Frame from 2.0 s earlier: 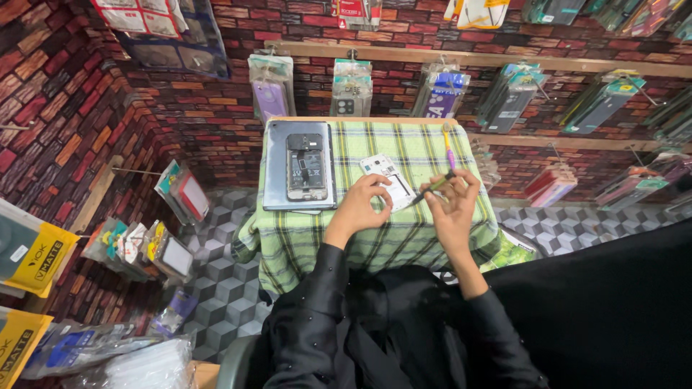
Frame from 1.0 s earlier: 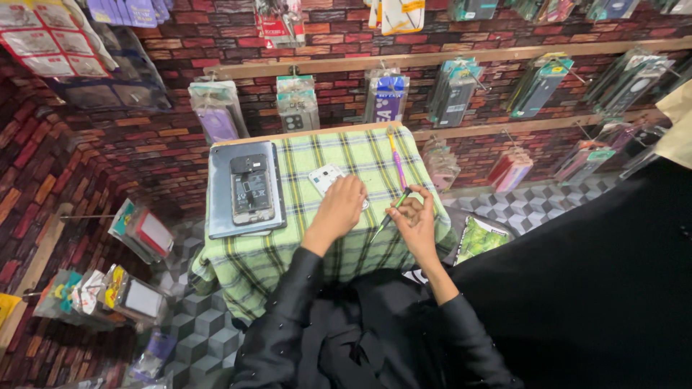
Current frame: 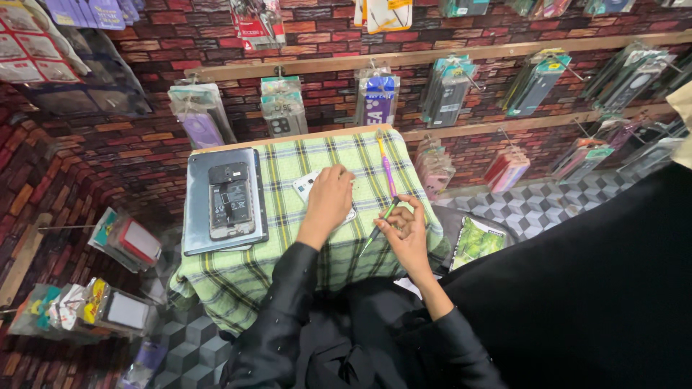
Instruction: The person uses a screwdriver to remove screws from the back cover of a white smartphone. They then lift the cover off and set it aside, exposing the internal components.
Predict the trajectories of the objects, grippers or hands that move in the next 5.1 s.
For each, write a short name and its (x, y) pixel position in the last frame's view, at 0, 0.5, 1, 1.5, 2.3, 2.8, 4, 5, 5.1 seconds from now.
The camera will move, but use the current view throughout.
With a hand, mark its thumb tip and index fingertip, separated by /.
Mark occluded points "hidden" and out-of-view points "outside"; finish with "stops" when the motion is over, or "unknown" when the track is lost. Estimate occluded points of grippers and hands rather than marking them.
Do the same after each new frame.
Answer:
white smartphone: (325, 198) (322, 196) (318, 235) (323, 209) (327, 220) (321, 214) (319, 209) stops
green and black screwdriver: (378, 225) (377, 219) (377, 226) (376, 228) (378, 228) (377, 229) (374, 193) (361, 189) (355, 190)
left hand: (352, 187)/(354, 179) (353, 221)/(343, 212) (319, 274)/(324, 251) (286, 214)/(291, 205) (327, 222)/(311, 225) (318, 211)/(312, 207) (335, 224)/(318, 203) stops
right hand: (380, 222)/(398, 196) (378, 220)/(397, 193) (378, 225)/(397, 198) (378, 226)/(396, 199) (377, 228)/(394, 195) (376, 227)/(394, 195) (369, 195)/(401, 171) (353, 195)/(370, 165) (345, 196)/(363, 166)

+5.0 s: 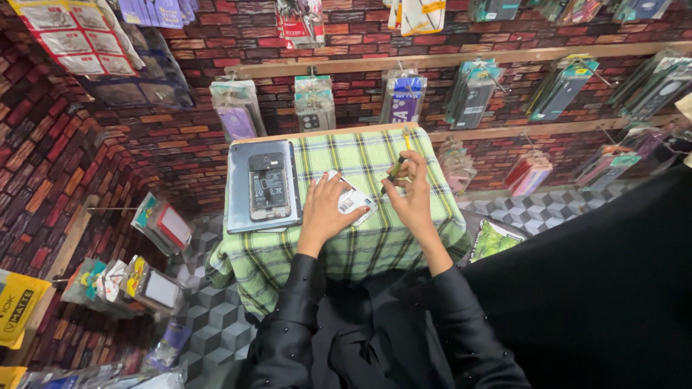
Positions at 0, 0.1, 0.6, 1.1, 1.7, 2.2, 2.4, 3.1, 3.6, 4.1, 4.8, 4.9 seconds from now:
left hand: (365, 210)/(349, 190) (365, 210)/(349, 190) (367, 211)/(349, 191) (366, 210)/(349, 190) (359, 202)/(353, 198) outside (353, 224)/(372, 215) (355, 235)/(361, 223) (384, 299)/(389, 283) (392, 328)/(400, 305) (361, 198)/(363, 187) (363, 197)/(365, 188)
right hand: (384, 181)/(403, 153) (377, 182)/(396, 154) (383, 187)/(390, 157) (383, 175)/(388, 154) (390, 175)/(400, 155) (393, 172)/(401, 149) (393, 175)/(400, 152) (394, 173)/(401, 152) (392, 175)/(400, 152) (403, 160)/(399, 152) (390, 177)/(394, 150) (389, 179)/(395, 148)

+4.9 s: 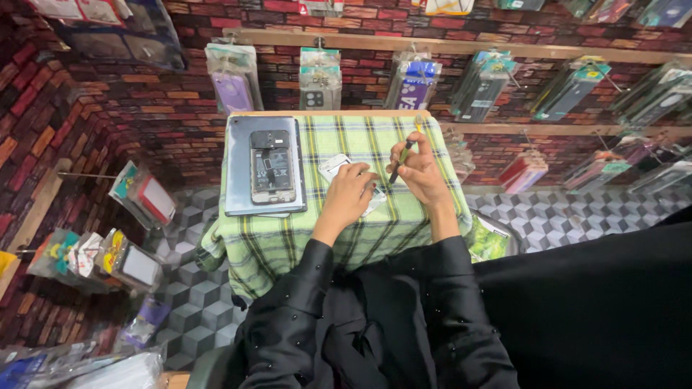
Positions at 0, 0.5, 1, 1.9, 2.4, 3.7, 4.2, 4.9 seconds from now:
left hand: (372, 187)/(375, 178) (372, 189)/(375, 179) (373, 190)/(375, 179) (375, 193)/(378, 182) (381, 199)/(380, 196) (384, 198)/(386, 194) stops

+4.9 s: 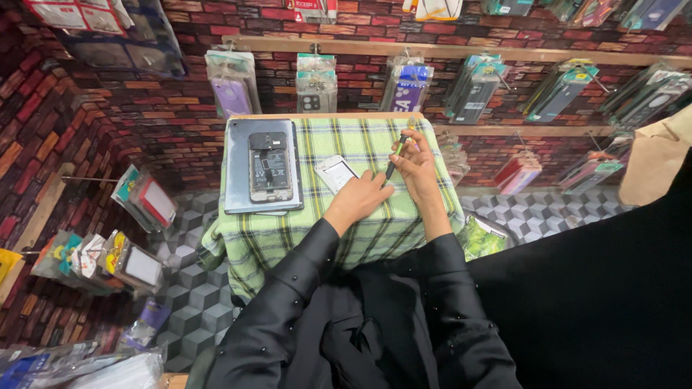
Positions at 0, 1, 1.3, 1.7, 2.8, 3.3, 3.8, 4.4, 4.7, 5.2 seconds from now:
left hand: (377, 195)/(379, 191) (364, 192)/(367, 187) (364, 192)/(368, 186) (364, 191)/(368, 187) (362, 179)/(367, 179) (361, 179)/(366, 177) (362, 178)/(365, 177) (368, 191)/(367, 187) (367, 188)/(367, 186) (354, 162)/(357, 161)
right hand: (394, 159)/(405, 132) (395, 162)/(407, 136) (395, 164)/(408, 138) (394, 165)/(407, 139) (389, 167)/(402, 140) (376, 177)/(386, 150) (383, 173)/(403, 149) stops

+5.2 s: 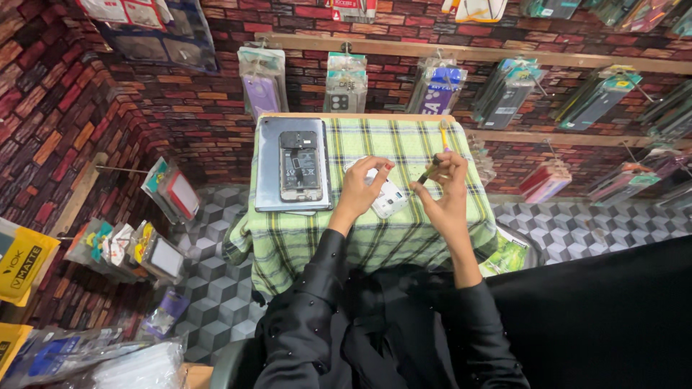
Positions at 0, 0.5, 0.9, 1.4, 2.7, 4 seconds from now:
green and black screwdriver: (425, 176) (414, 175) (402, 175) stops
left hand: (389, 167)/(391, 166) (382, 160)/(387, 164) (381, 159)/(387, 162) stops
right hand: (419, 183)/(441, 157) (417, 180)/(435, 154) (404, 181)/(418, 153) (388, 180)/(405, 147) (393, 180)/(414, 149) (397, 182)/(414, 152)

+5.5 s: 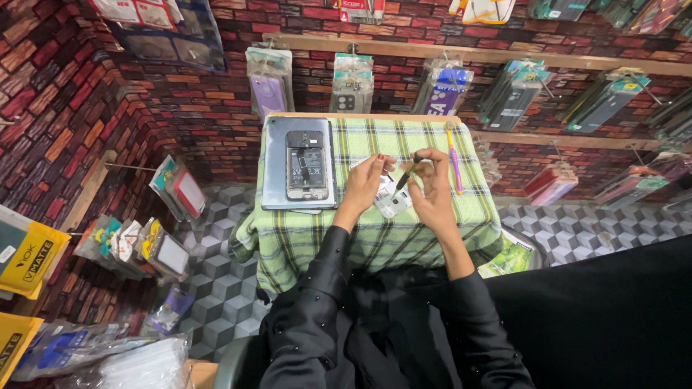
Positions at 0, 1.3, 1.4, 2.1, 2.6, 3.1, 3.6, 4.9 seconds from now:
green and black screwdriver: (404, 177) (423, 171) (424, 171) (434, 170) (440, 170) (443, 170) (442, 170) (450, 169)
left hand: (381, 156)/(392, 162) (389, 171)/(393, 171) (390, 175)/(394, 176) (394, 182)/(395, 183) (393, 199)/(390, 197) (388, 203)/(392, 195) (387, 201)/(390, 196) (413, 170)/(415, 168)
right hand: (403, 181)/(419, 154) (415, 176)/(444, 147) (414, 177)/(441, 148) (428, 170)/(457, 152) (435, 169)/(464, 156) (438, 169)/(467, 157) (438, 169)/(466, 157) (451, 166)/(478, 162)

